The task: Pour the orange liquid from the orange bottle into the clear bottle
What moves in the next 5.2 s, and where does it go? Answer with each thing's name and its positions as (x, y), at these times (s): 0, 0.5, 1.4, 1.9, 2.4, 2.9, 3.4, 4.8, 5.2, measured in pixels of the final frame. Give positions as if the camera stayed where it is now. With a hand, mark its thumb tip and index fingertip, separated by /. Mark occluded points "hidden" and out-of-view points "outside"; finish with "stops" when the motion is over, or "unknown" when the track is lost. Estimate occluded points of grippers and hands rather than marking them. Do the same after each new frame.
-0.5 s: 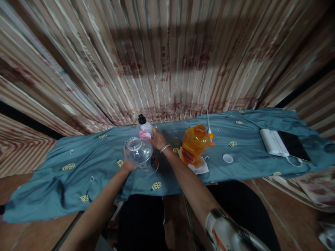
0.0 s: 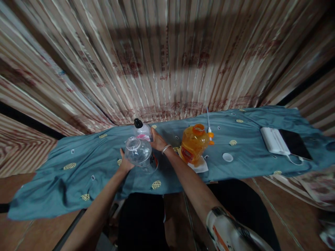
large clear bottle with orange label: (142, 153) (141, 153) (153, 151) (158, 154) (153, 155) (152, 149) (159, 151) (159, 154) (158, 154)
right hand: (141, 143)/(145, 129) (156, 152)/(160, 140) (190, 163)/(182, 154) (152, 168)/(162, 131) (146, 163)/(157, 129) (133, 155)/(164, 109) (219, 152)/(233, 131) (190, 155)/(201, 139) (188, 155)/(198, 139)

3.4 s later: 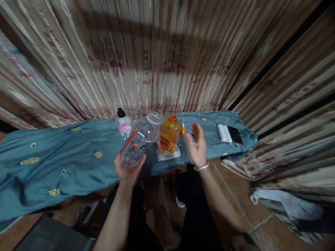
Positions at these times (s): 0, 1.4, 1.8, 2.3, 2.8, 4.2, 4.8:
right hand: (185, 134)/(194, 121) (166, 143)/(175, 131) (165, 143)/(172, 131) (165, 141)/(173, 129) stops

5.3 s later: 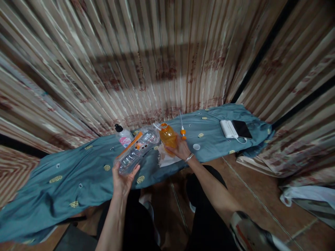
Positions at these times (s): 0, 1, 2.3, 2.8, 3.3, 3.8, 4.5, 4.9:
left hand: (121, 159)/(124, 155) (118, 162)/(120, 159) (125, 168)/(120, 160) (124, 167)/(120, 161) (124, 167)/(118, 159) stops

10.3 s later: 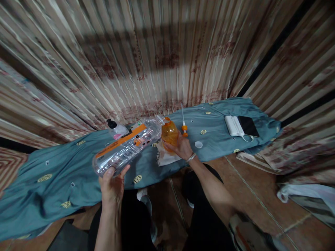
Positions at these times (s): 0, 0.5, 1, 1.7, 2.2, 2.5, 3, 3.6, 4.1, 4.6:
left hand: (116, 165)/(110, 160) (115, 164)/(112, 161) (113, 167)/(112, 163) (117, 166)/(112, 164) stops

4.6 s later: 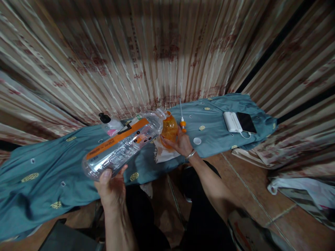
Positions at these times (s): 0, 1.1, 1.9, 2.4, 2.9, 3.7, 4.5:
left hand: (112, 166)/(106, 164) (111, 165)/(106, 160) (113, 165)/(108, 162) (112, 166)/(107, 164) (113, 166)/(107, 160) (113, 167)/(105, 155) (114, 167)/(108, 160)

